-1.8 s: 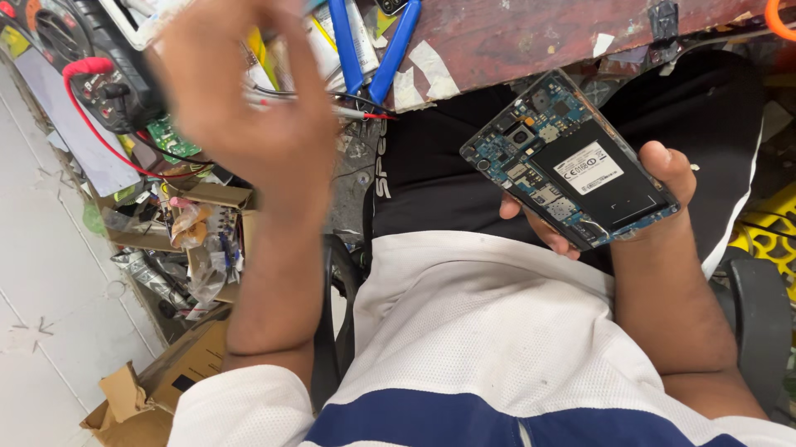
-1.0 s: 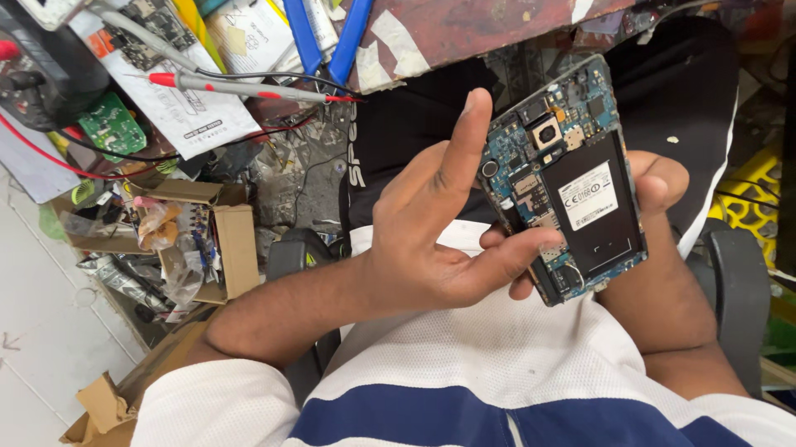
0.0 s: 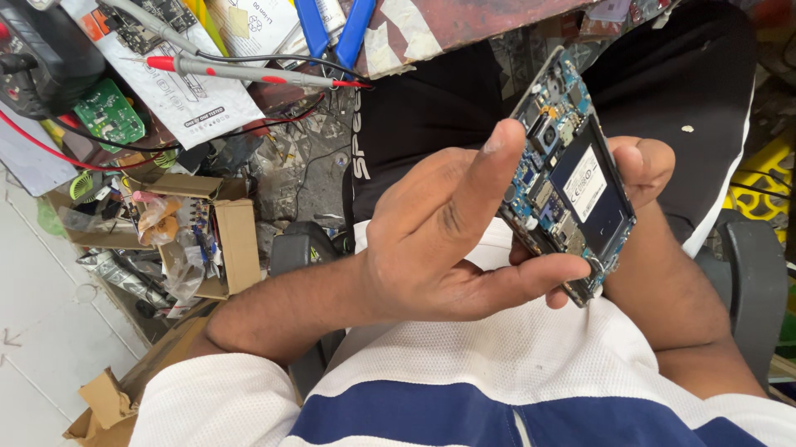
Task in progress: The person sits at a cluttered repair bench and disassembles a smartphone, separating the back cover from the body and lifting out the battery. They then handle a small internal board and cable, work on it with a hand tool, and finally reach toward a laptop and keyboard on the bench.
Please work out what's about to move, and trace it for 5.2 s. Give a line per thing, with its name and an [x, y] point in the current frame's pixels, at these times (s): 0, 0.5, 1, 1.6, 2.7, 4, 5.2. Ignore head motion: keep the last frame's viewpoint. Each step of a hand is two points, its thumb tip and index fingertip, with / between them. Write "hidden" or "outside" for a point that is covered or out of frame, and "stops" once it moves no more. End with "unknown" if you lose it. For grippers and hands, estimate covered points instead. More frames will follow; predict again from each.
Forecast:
opened smartphone with exposed circuit board: [566, 178] [568, 173] [575, 173] [580, 177] [582, 170] [572, 179] [553, 185]
left hand: [572, 275]/[520, 115] [566, 261]/[516, 103] [573, 264]/[521, 101] [550, 242]/[520, 103] [549, 230]/[513, 85] [527, 230]/[493, 94] [519, 237]/[477, 116]
right hand: [659, 166]/[538, 156] [652, 164]/[540, 154] [673, 171]/[546, 138] [685, 186]/[558, 149] [688, 165]/[559, 132] [671, 175]/[544, 151] [650, 189]/[531, 173]

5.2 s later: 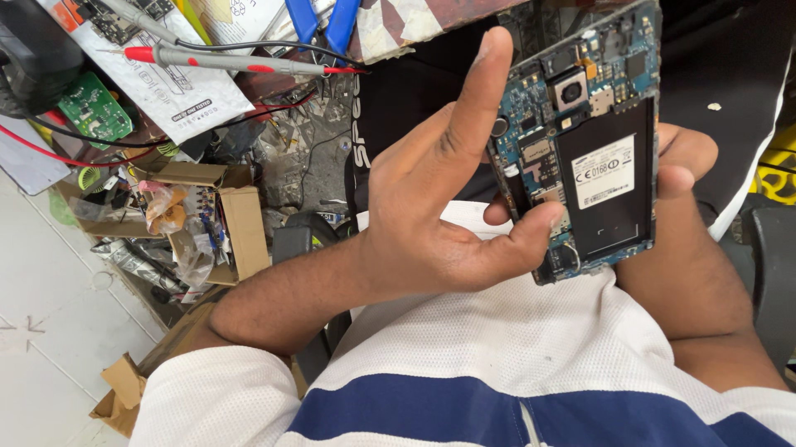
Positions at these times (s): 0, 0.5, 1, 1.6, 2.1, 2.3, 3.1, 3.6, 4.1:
opened smartphone with exposed circuit board: [578, 145] [589, 178] [590, 188] [583, 190] [570, 179] [571, 174] [554, 149] [563, 139] [539, 169]
left hand: [536, 206]/[487, 46] [576, 270]/[502, 89] [578, 316]/[506, 103] [562, 299]/[494, 116] [544, 305]/[497, 142] [552, 300]/[531, 147] [554, 237]/[516, 134] [523, 179]/[467, 91] [483, 165]/[451, 62]
right hand: [695, 152]/[552, 136] [693, 168]/[564, 156] [691, 165]/[570, 150] [663, 153]/[543, 144] [670, 142]/[583, 101] [647, 134]/[587, 130] [588, 125]/[555, 135] [645, 134]/[591, 150] [530, 272]/[525, 166]

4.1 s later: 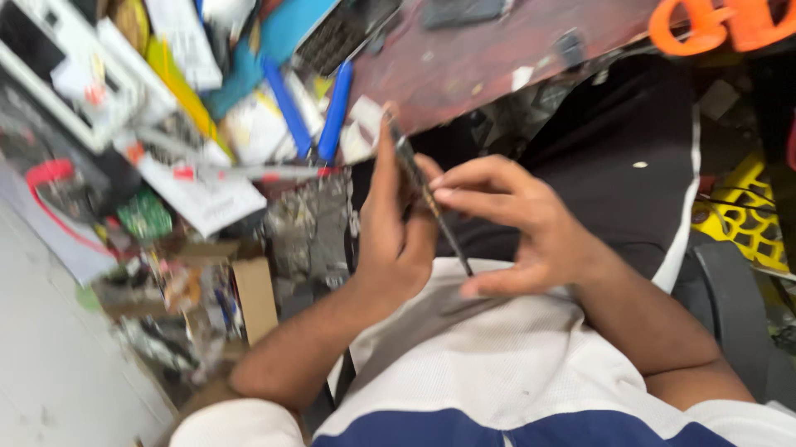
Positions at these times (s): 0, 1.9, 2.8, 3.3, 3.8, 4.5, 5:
opened smartphone with exposed circuit board: [427, 196] hidden hidden hidden outside stops
black neckband earphones with green circuit board: hidden hidden outside outside outside outside [699, 332]
left hand: [424, 202]/[382, 123] outside [706, 329]/[762, 282] [702, 325]/[754, 278] [767, 345]/outside outside outside/[779, 365]
right hand: [469, 290]/[446, 198] [738, 165]/[724, 131] outside outside outside outside outside/[794, 361]

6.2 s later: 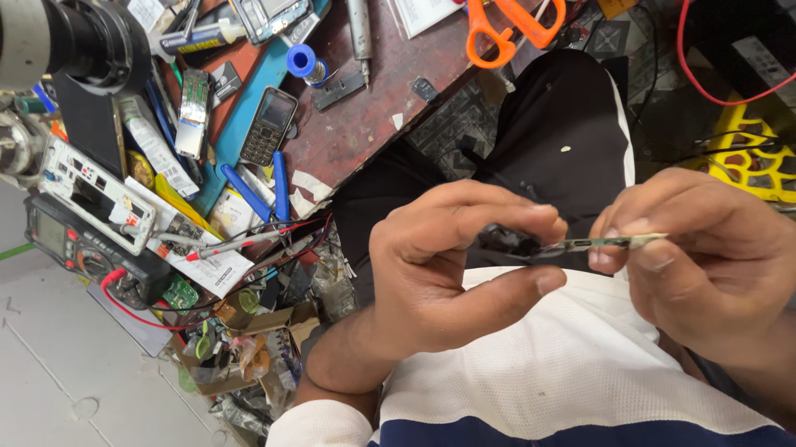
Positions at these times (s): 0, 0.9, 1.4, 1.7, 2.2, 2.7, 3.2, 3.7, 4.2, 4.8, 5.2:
black neckband earphones with green circuit board: [516, 245] [498, 230] [385, 271] [390, 269] [390, 238] [397, 219] [369, 211] [388, 211] [433, 211] [438, 184] [437, 182]
red charging cable with white plug: [696, 84] [696, 84] [696, 84] [696, 84] [696, 84] [696, 84] [695, 80] [681, 61] [660, 96] [639, 130] [557, 152]
left hand: [548, 278]/[542, 228] [525, 253]/[510, 221] [433, 277]/[409, 263] [425, 278]/[408, 258] [422, 246]/[407, 232] [417, 228]/[400, 219] [398, 221]/[383, 207] [424, 220]/[408, 202] [459, 219]/[445, 202] [457, 201]/[451, 177] [449, 195]/[460, 176]
right hand: [653, 247]/[643, 233] [623, 239]/[609, 233] [532, 174]/[529, 144] [560, 89]/[575, 79] [546, 46]/[558, 2] [515, 67]/[520, 35] [719, 93]/[737, 117] outside unknown

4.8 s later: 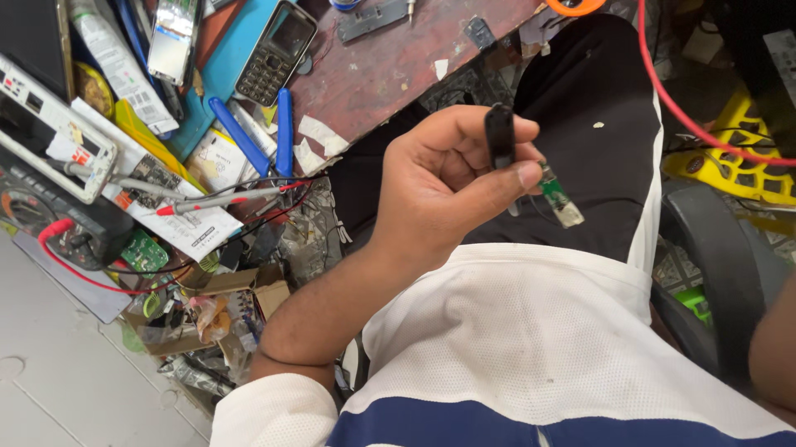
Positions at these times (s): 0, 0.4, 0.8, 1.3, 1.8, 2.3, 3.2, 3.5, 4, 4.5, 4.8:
black neckband earphones with green circuit board: [504, 151] [507, 148] [517, 150] [511, 160] [512, 159] [517, 155] [594, 202] [592, 215] [588, 210] stops
red charging cable with white plug: [678, 114] [618, 128] [618, 103] [592, 118] [589, 133] [586, 139] [603, 143] [600, 147] [604, 153] [603, 164] [600, 166]
left hand: [525, 173]/[522, 145] [523, 165]/[536, 145] [532, 171]/[538, 141] [526, 178]/[535, 156] [528, 179]/[535, 162] [532, 187]/[538, 152] [556, 235]/[572, 161] [549, 245]/[572, 168] [549, 253]/[562, 169] [554, 256]/[561, 163] [554, 257]/[557, 160]
right hand: [759, 123]/[759, 121] [695, 156]/[705, 133] [541, 230]/[569, 189] [584, 222]/[576, 223] [583, 240]/[575, 237] [581, 251]/[575, 244] [618, 261]/[614, 255] [623, 275]/[615, 253] [621, 275]/[618, 249] [628, 277]/[620, 257] [623, 273]/[614, 256]

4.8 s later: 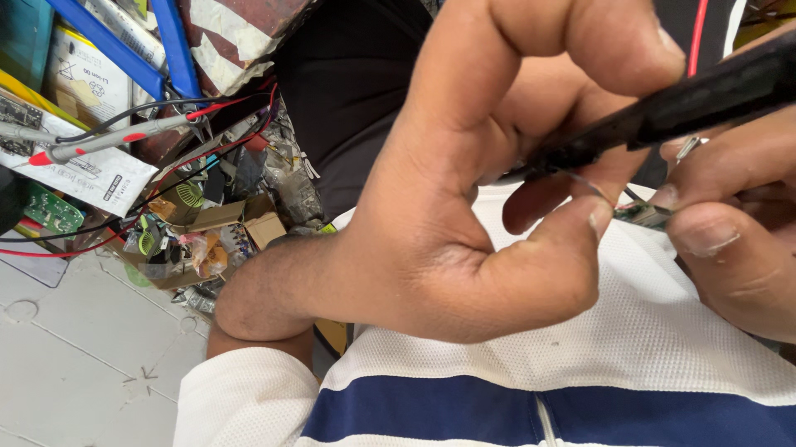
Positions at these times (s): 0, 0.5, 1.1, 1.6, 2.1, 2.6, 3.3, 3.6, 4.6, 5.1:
black neckband earphones with green circuit board: [647, 122] [634, 106] [595, 83] [600, 89] [610, 145] [599, 164] [602, 134] [634, 124] [625, 76] [622, 91]
red charging cable with white plug: [698, 35] [704, 5] [699, 47] [715, 8] outside outside outside outside outside outside
left hand: [589, 210]/[612, 31] [599, 198]/[603, 8] [578, 182]/[572, 4] [605, 187]/[573, 4] [625, 203]/outside [601, 221]/[640, 10] [614, 185]/[619, 16] [602, 178]/outside [612, 132]/outside [608, 156]/[623, 4]
right hand: [695, 227]/[672, 192] [680, 219]/[675, 183] [643, 204]/[662, 165] [670, 186]/[675, 155] [708, 157]/[795, 65] [670, 200]/[735, 193] [661, 170]/[759, 172] [660, 162]/outside [703, 93]/outside [662, 147]/outside

